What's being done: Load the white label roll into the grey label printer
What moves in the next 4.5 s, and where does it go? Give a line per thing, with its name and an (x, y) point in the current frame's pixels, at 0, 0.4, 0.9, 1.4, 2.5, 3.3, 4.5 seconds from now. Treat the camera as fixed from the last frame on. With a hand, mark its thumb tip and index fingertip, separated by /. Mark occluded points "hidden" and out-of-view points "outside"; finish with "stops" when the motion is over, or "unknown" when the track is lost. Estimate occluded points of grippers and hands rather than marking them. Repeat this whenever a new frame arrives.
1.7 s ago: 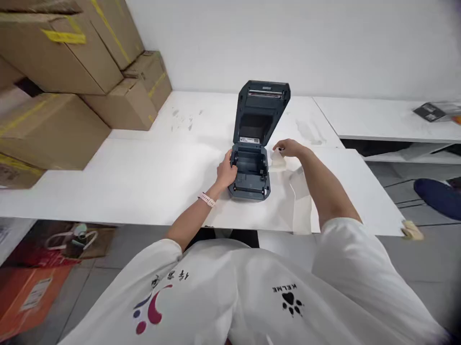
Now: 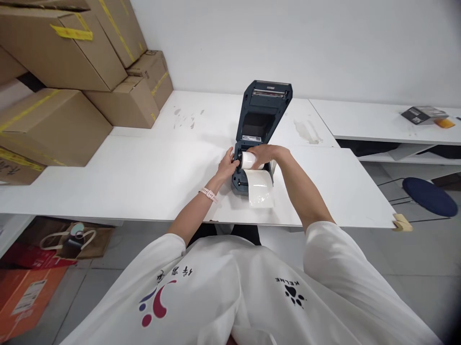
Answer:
left hand: (238, 164)/(232, 147) (238, 163)/(236, 148) (239, 162)/(237, 149) (247, 177)/(234, 163) (245, 173)/(239, 166) (251, 198)/(243, 207) (233, 168)/(236, 158)
right hand: (253, 171)/(247, 159) (249, 180)/(243, 170) (246, 185)/(242, 172) (277, 141)/(271, 133) (268, 175)/(261, 162) (268, 175)/(259, 167) (284, 178)/(280, 163)

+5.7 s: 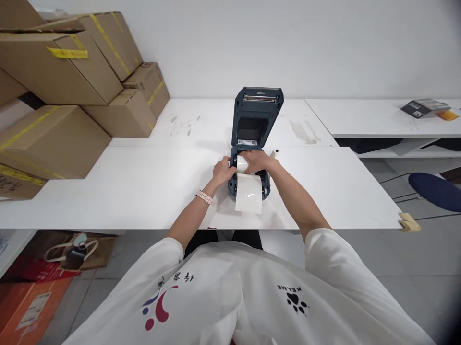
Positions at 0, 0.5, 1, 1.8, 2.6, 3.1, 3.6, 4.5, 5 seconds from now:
large white label roll: (246, 164) (302, 160) (293, 166) stops
small narrow white label roll: (274, 154) (274, 154) (274, 154) (277, 144) (242, 168) (244, 168) stops
right hand: (247, 173)/(240, 158) (296, 174)/(294, 151) (311, 154)/(308, 141) (273, 151)/(273, 149) (250, 178)/(244, 174) (250, 190)/(243, 186) (249, 192)/(242, 187) (298, 111)/(273, 112) (259, 177)/(266, 164)

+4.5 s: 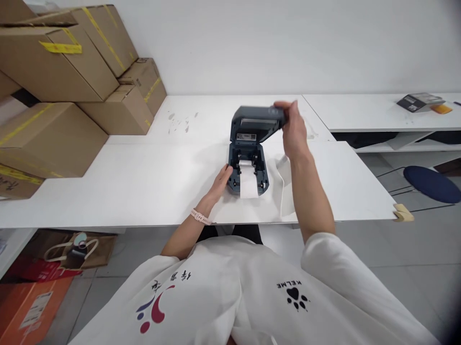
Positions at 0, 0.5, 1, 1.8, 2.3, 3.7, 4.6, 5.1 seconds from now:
small narrow white label roll: (246, 164) (246, 164) (246, 164) (246, 164) (246, 164) (246, 163) (273, 147) (270, 146)
right hand: (296, 103)/(270, 105) (258, 171)/(264, 158) (258, 171)/(263, 158) (262, 167)/(268, 153) (275, 118)/(283, 104) (252, 169)/(245, 165) (278, 151)/(268, 149) (269, 155)/(263, 149)

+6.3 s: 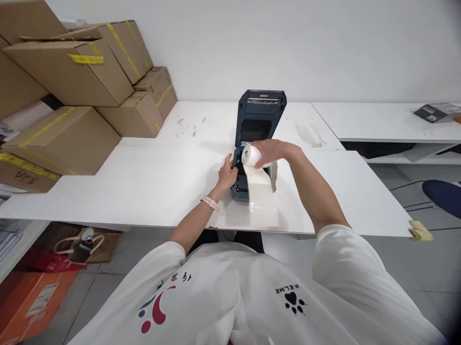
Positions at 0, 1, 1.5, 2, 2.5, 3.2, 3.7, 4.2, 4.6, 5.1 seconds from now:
large white label roll: (254, 155) (250, 166) stops
left hand: (235, 169)/(231, 153) (236, 168)/(233, 154) (234, 173)/(233, 167) unknown
right hand: (256, 168)/(252, 154) (245, 195)/(238, 183) (280, 116)/(286, 97) (280, 149)/(262, 149) (265, 179)/(256, 169) (265, 178)/(258, 174) (261, 181)/(253, 177) (270, 192)/(273, 176) (282, 182)/(281, 164) (272, 108)/(290, 82)

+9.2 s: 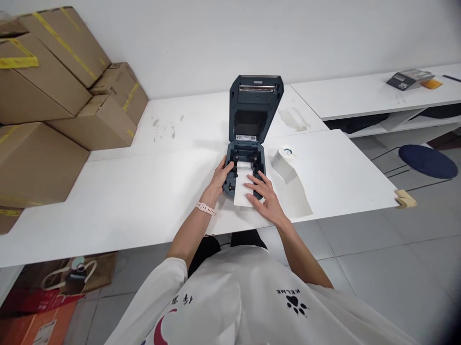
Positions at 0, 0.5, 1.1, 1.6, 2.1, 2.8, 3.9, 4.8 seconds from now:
small narrow white label roll: (244, 166) (249, 166) (249, 166) hidden hidden hidden (246, 165) (312, 167)
left hand: (236, 162)/(232, 153) (239, 166)/(233, 156) (236, 202)/(240, 202) (242, 177)/(235, 169) (245, 201)/(243, 211) (222, 175)/(228, 166) (234, 168)/(230, 148) (231, 168)/(227, 149)
right hand: (249, 195)/(243, 186) (267, 182)/(261, 166) (295, 109)/(267, 122) (259, 178)/(268, 163) (259, 178)/(269, 162) (280, 170)/(275, 156) (249, 166)/(239, 163) (306, 170)/(306, 164)

